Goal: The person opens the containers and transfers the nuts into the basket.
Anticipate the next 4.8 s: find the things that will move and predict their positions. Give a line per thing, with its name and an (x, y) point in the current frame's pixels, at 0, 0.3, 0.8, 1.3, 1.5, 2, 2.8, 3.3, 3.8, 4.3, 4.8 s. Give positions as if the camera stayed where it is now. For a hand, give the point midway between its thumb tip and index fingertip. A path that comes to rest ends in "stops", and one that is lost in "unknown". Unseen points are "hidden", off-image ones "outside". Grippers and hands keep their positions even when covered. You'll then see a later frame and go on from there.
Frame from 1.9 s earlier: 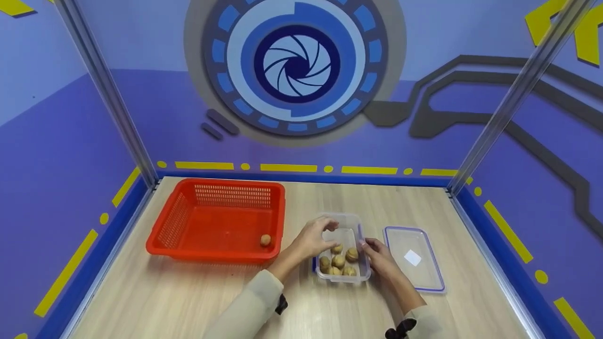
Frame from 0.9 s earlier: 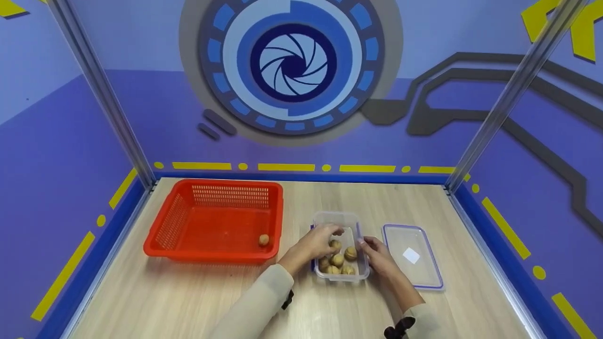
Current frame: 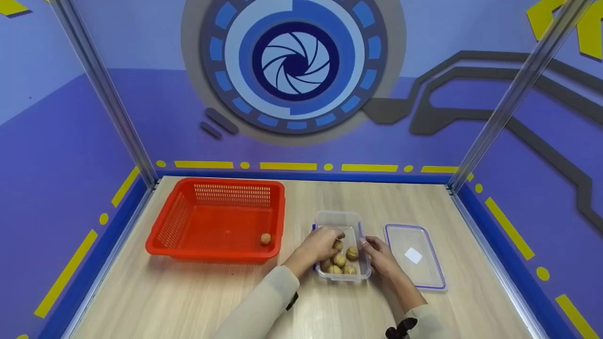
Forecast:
walnut: (338, 246) (338, 247) (339, 247) (339, 245) (340, 242) (335, 232) (274, 212) (262, 207) stops
left hand: (343, 247) (343, 247) (342, 245) (344, 246) (345, 243) (341, 234) (279, 213) (266, 209) stops

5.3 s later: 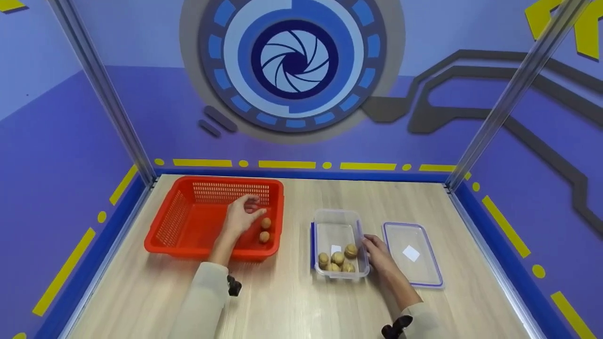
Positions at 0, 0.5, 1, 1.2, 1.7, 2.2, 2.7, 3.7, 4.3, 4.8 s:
left hand: (266, 207) (286, 207) (322, 219) (331, 225) (346, 239) (356, 242) (359, 250) stops

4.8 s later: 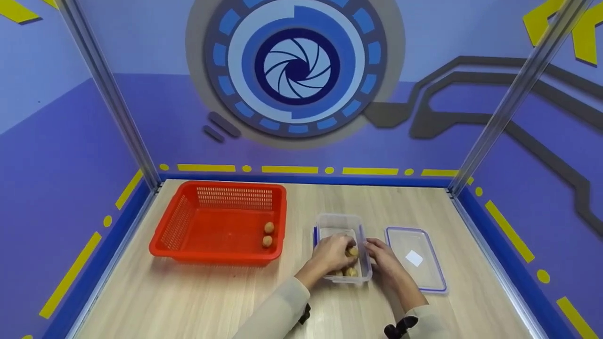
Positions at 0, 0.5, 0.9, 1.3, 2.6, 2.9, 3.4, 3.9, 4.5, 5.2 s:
walnut: (352, 250) (353, 250) (353, 250) (354, 250) (354, 240) (344, 235) (312, 226) (275, 212) (264, 211) (264, 215)
left hand: (357, 256) (358, 256) (359, 256) (360, 254) (358, 243) (350, 238) (318, 230) (280, 215) (269, 212) (266, 212)

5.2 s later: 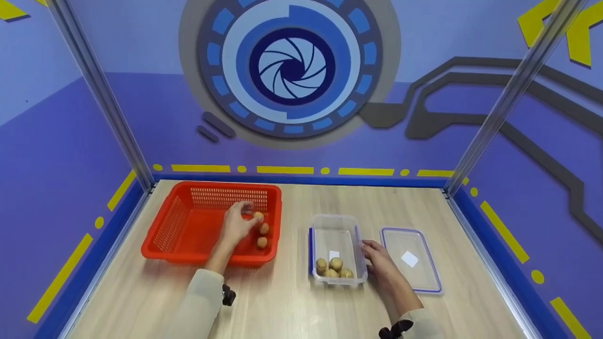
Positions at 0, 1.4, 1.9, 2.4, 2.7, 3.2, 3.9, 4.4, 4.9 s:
walnut: (258, 217) (191, 213) stops
left hand: (261, 213) (333, 244) (344, 254) (346, 259) (345, 260) (345, 263) stops

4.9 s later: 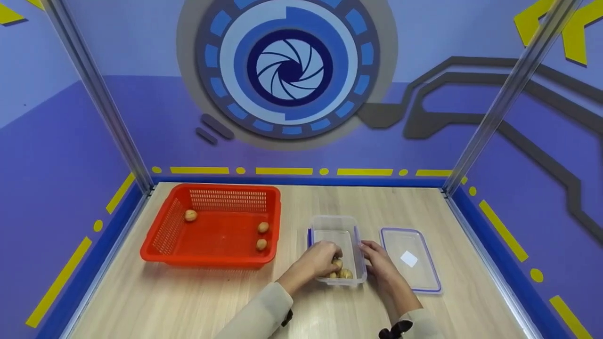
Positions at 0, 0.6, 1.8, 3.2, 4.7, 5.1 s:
walnut: (337, 264) (338, 261) (334, 237) (257, 205) hidden (182, 253)
left hand: (341, 265) (343, 263) (341, 240) (262, 205) (259, 211) (265, 211)

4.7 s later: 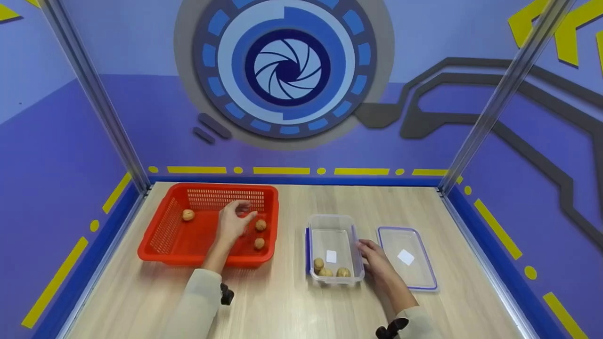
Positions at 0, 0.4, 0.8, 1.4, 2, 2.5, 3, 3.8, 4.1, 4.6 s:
left hand: (257, 210) (263, 210) (295, 223) (341, 250) (352, 262) (351, 268) stops

